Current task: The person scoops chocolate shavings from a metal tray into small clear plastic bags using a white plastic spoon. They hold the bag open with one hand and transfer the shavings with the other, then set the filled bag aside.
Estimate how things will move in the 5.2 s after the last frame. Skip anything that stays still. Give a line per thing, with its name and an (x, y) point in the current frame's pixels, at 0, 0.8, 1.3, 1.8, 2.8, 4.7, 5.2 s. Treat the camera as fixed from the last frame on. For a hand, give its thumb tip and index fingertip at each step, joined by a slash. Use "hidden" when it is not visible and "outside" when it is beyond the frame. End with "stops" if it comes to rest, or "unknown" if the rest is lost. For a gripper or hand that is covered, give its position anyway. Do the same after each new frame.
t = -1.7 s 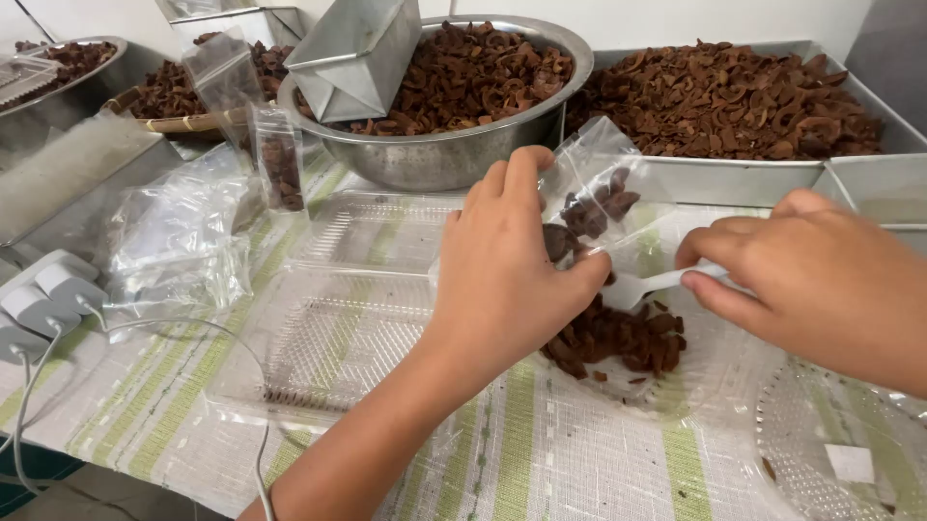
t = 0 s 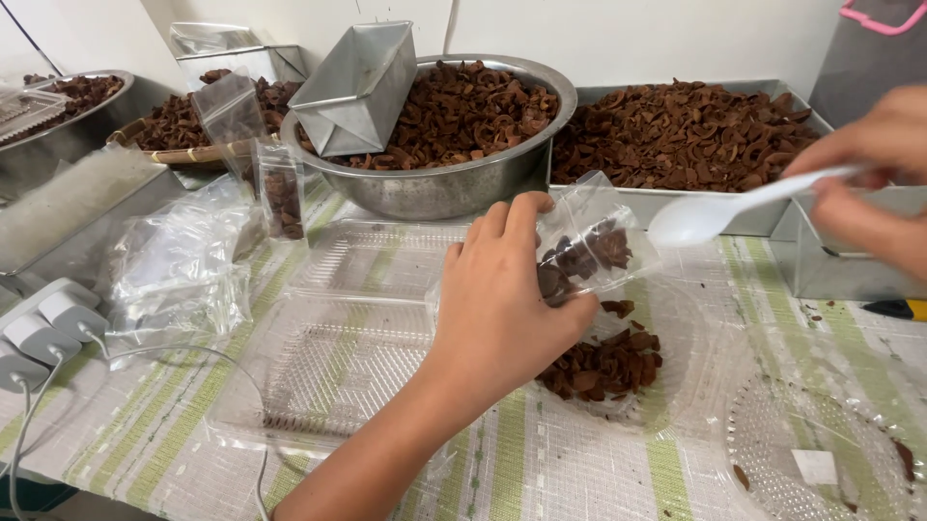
white plastic spoon: hidden (660, 343) (682, 330) (780, 212) (640, 281) (760, 180) (670, 268)
clear zip bag filled with chocolate shavings: (579, 258) (580, 286) (577, 254) (585, 273) (573, 256) (596, 262) (594, 351)
left hand: (582, 298)/(551, 218) (591, 318)/(550, 260) (589, 295)/(550, 227) (589, 314)/(561, 240) (588, 294)/(549, 228) (611, 317)/(603, 211) (605, 364)/(679, 287)

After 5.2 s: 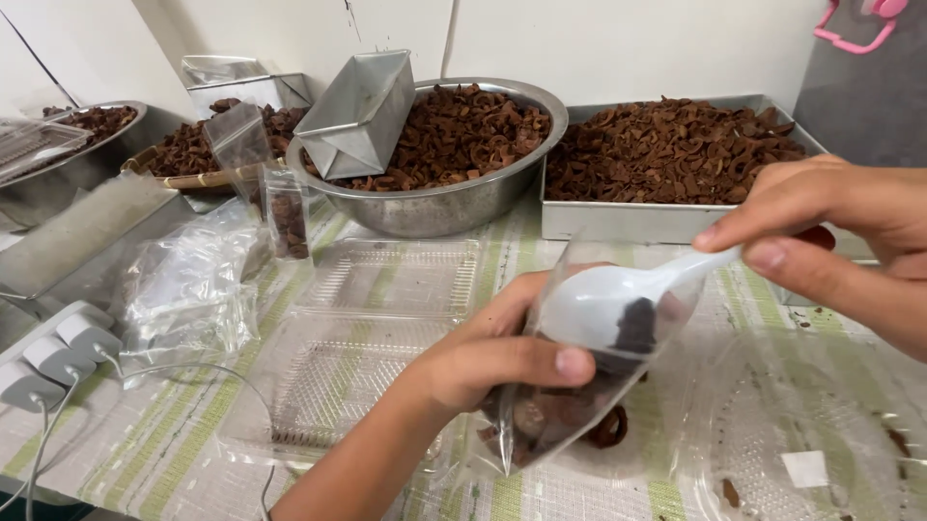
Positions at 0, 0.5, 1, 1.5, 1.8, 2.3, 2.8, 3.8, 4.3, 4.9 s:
white plastic spoon: (659, 281) (741, 138) (614, 303) (599, 345) (597, 350) (601, 342) (606, 331) (690, 226) (686, 282) (639, 330)
clear zip bag filled with chocolate shavings: (587, 362) (526, 323) (505, 301) (511, 302) (512, 299) (505, 293) (499, 286) (584, 281) (550, 249) (549, 255)
left hand: (595, 373)/(666, 299) (509, 306)/(603, 248) (474, 252)/(572, 202) (497, 254)/(574, 201) (496, 257)/(575, 200) (486, 252)/(566, 191) (472, 244)/(549, 185) (630, 321)/(565, 229) (603, 271)/(531, 205) (604, 276)/(533, 213)
right hand: (751, 252)/(702, 234) (830, 146)/(795, 118) (659, 302)/(637, 290) (642, 324)/(605, 341) (645, 335)/(609, 350) (646, 330)/(615, 342) (647, 314)/(631, 324) (800, 210)/(755, 194) (732, 254)/(705, 257) (687, 290)/(644, 305)

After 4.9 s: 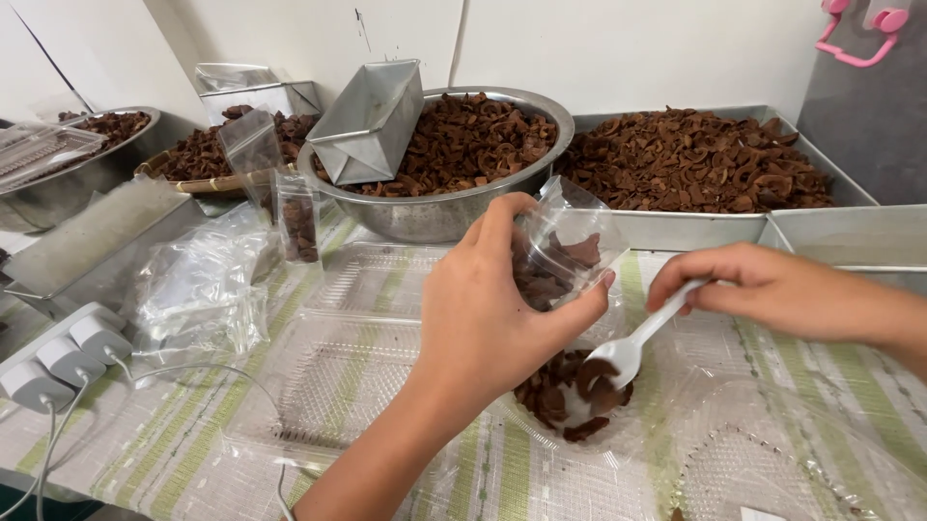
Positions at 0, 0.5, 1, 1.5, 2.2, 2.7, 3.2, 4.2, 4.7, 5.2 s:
white plastic spoon: (642, 336) (755, 207) (749, 195) (617, 340) (630, 347) (720, 162) (620, 116) (608, 203) (606, 182) (569, 262)
clear zip bag filled with chocolate shavings: (555, 260) (580, 287) (561, 260) (549, 247) (548, 245) (551, 247) (540, 242) (547, 317) (545, 309) (539, 345)
left hand: (608, 281)/(539, 219) (614, 323)/(568, 250) (601, 292)/(546, 219) (600, 270)/(528, 195) (598, 267)/(522, 190) (592, 281)/(525, 191) (590, 261)/(549, 210) (585, 307)/(601, 240) (569, 292)/(593, 215) (551, 294)/(582, 242)
right hand: (688, 297)/(647, 311) (848, 181)/(789, 194) (837, 169)/(794, 168) (661, 310)/(634, 318) (653, 323)/(632, 339) (793, 119)/(751, 139) (721, 10)/(704, 27) (687, 146)/(623, 172) (695, 115)/(621, 135) (611, 318)/(572, 238)

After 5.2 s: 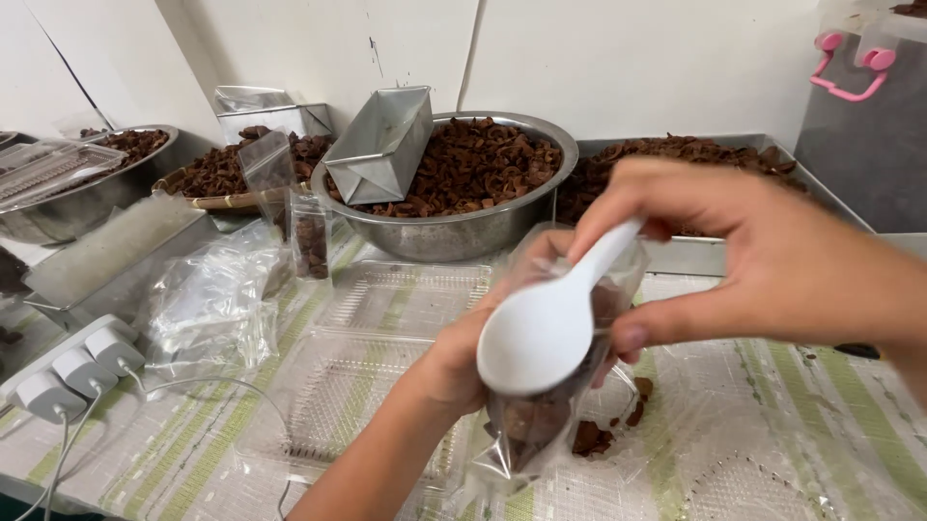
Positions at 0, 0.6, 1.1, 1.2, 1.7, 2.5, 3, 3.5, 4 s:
white plastic spoon: (572, 289) (594, 318) (587, 268) (610, 258) (810, 294) (733, 277) (844, 149) (806, 126) (478, 165)
clear zip bag filled with chocolate shavings: (543, 369) (565, 339) (572, 355) (580, 356) (590, 348) (565, 324) (629, 266) (587, 267) (419, 258)
left hand: (555, 321)/(585, 270) (588, 280)/(617, 272) (564, 290)/(598, 263) (575, 277)/(599, 281) (578, 264)/(610, 263) (568, 287)/(569, 259) unknown
right hand: (613, 344)/(575, 266) (607, 278)/(616, 281) (605, 293)/(606, 242) (619, 278)/(615, 222) (629, 259)/(662, 271) (634, 240)/(653, 249) (664, 170)/(689, 202) (640, 166)/(647, 190) (493, 242)/(494, 233)

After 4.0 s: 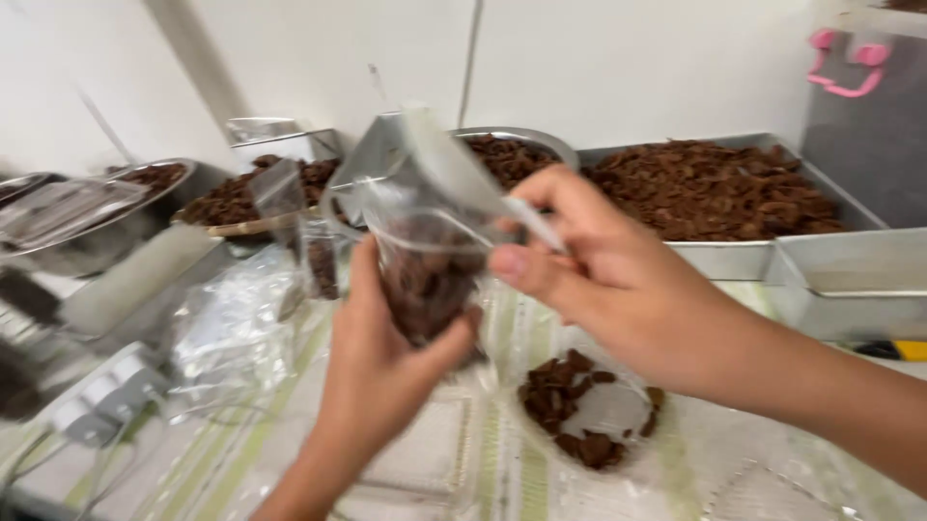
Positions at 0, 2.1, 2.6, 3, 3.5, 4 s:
white plastic spoon: (478, 185) (917, 509) (888, 481) (865, 457) outside outside
clear zip bag filled with chocolate shavings: (427, 275) (300, 259) stops
round clear plastic container with shavings: (591, 408) (591, 408) (591, 408) (591, 408) (591, 408) (609, 382)
left hand: (472, 315)/(407, 244) (314, 253)/(243, 190) (404, 401)/(393, 302) (732, 515)/(679, 493) (682, 327)/(672, 294) (691, 502)/(733, 414)
right hand: (495, 258)/(497, 248) outside/(885, 495) outside/(908, 520) outside outside outside

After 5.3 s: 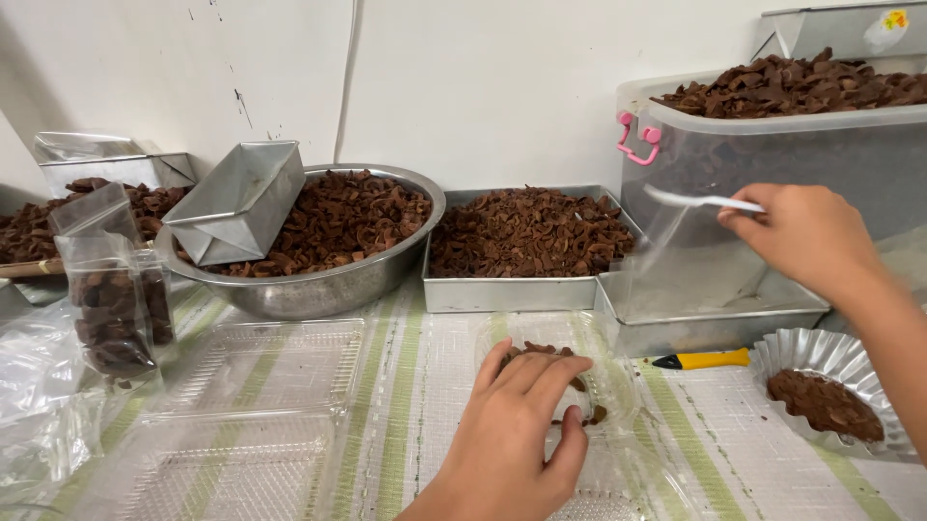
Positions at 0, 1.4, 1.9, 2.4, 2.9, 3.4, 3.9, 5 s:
white plastic spoon: (702, 201) (587, 335) (630, 338) (562, 359) (557, 378) (528, 347) (566, 330) (573, 342)
clear plastic zip bag: (674, 263) (526, 370) (411, 362) (408, 382) (407, 382) (416, 380) (429, 381) (412, 387)
left hand: (572, 418)/(592, 369) (576, 391)/(511, 304) (447, 395)/(468, 318) (470, 424)/(452, 352) (448, 406)/(456, 337) (478, 413)/(459, 322) (493, 413)/(449, 321) (471, 410)/(453, 325)
right hand: (726, 216)/(734, 223) (645, 343)/(637, 320) (648, 319)/(661, 329) (589, 348)/(582, 356) (585, 350)/(561, 371) (580, 336)/(545, 335) (612, 321)/(584, 318) (603, 322)/(580, 339)

